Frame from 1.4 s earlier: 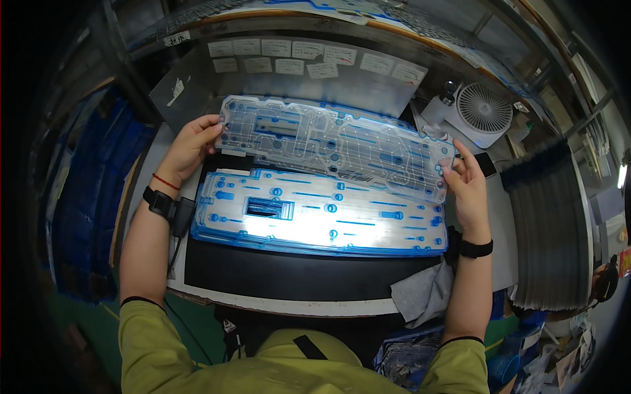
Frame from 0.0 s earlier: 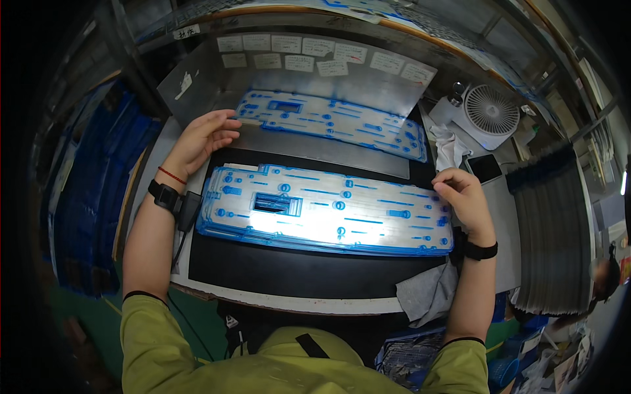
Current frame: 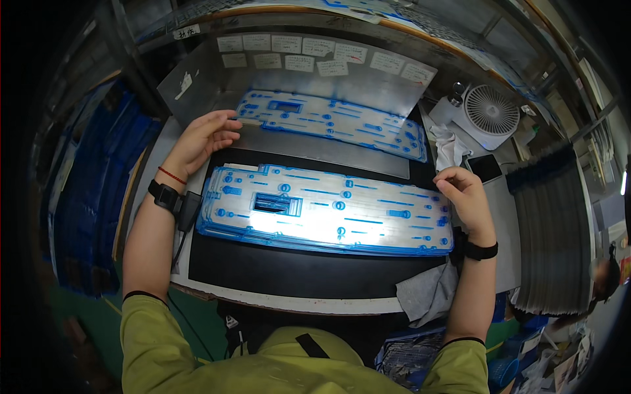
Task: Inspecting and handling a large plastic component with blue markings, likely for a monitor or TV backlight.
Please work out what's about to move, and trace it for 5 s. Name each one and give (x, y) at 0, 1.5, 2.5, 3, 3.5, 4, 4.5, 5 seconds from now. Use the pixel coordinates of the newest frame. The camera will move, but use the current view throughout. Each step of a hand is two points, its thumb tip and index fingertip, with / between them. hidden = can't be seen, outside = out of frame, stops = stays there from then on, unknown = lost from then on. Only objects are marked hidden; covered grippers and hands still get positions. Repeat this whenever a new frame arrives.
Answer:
clear plastic sheet with blue markings: (332, 208) (339, 147) (332, 159) (339, 146) (334, 131) (330, 115) stops
clear plastic sheet with blue markings: hidden (329, 208) (329, 208) (329, 208) (329, 208) (331, 207) (337, 173) (337, 169)
left hand: (223, 115)/(234, 114) (226, 117)/(237, 117) (224, 117)/(230, 123) (228, 119)/(238, 115) (221, 113)/(231, 108) (222, 109)/(232, 106) (227, 117)/(246, 117) (236, 130)/(238, 133)
right hand: (436, 191)/(432, 179) (463, 162)/(454, 166) (457, 162)/(451, 158) (449, 175)/(447, 156) (451, 170)/(451, 153) (421, 211)/(420, 189) (441, 183)/(438, 173) (437, 182)/(435, 168)

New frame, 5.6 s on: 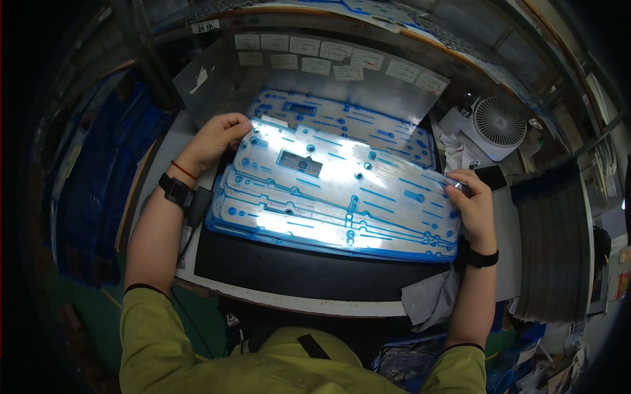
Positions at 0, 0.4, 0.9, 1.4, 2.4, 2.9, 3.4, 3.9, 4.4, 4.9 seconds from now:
clear plastic sheet with blue markings: (349, 172) (347, 172) (350, 163) (353, 154) (352, 150) (347, 120) (347, 120) hidden hidden hidden
clear plastic sheet with blue markings: hidden hidden hidden (346, 188) (346, 188) (347, 182) (350, 162) (355, 147) (353, 147) (346, 137)
left hand: (251, 123)/(255, 129) (245, 117)/(256, 119) (250, 125)/(259, 128) (245, 114)/(253, 117) (244, 116)/(253, 116) (234, 110)/(244, 108) (249, 127)/(257, 130) (241, 114)/(252, 118) (245, 114)/(255, 112) (238, 112)/(248, 110)
right hand: (449, 190)/(448, 177) (449, 189)/(450, 176) (450, 186)/(450, 175) (469, 171)/(460, 174) (458, 181)/(464, 157) (444, 190)/(442, 181) (458, 175)/(456, 168) (470, 172)/(462, 174) (461, 177)/(467, 156) (462, 175)/(465, 158)

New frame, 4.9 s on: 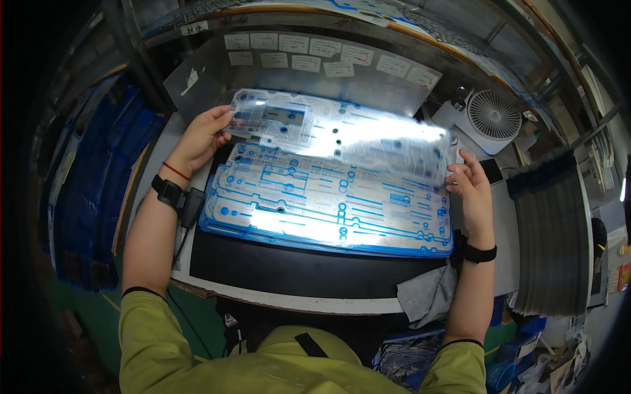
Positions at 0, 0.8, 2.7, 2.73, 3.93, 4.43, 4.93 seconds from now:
clear plastic sheet with blue markings: (338, 134) (338, 114) hidden hidden hidden hidden hidden
clear plastic sheet with blue markings: (335, 186) (345, 161) (343, 145) (343, 145) (338, 113) hidden hidden
clear plastic sheet with blue markings: hidden (336, 197) (336, 197) (336, 197) (345, 164) (346, 145) (345, 152)
left hand: (230, 112)/(240, 110) (243, 131)/(252, 130) (233, 117)/(241, 112) (233, 117)/(241, 112) (243, 133)/(250, 136) (237, 117)/(245, 119) (231, 112)/(240, 115)
right hand: (456, 170)/(459, 152) (451, 173)/(449, 168) (456, 171)/(458, 153) (455, 171)/(458, 153) (454, 171)/(451, 167) (460, 168)/(454, 169) (460, 169)/(458, 159)

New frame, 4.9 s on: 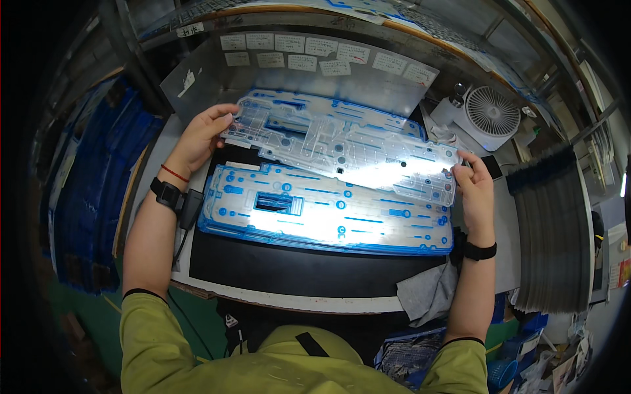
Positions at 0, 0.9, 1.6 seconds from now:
clear plastic sheet with blue markings: (342, 151) (334, 119) (334, 119)
clear plastic sheet with blue markings: (333, 208) (333, 208) (340, 179)
left hand: (227, 113)/(237, 116) (222, 107)/(232, 105) (238, 130)/(249, 125)
right hand: (458, 166)/(456, 156) (443, 175)/(440, 165) (440, 183)/(438, 176)

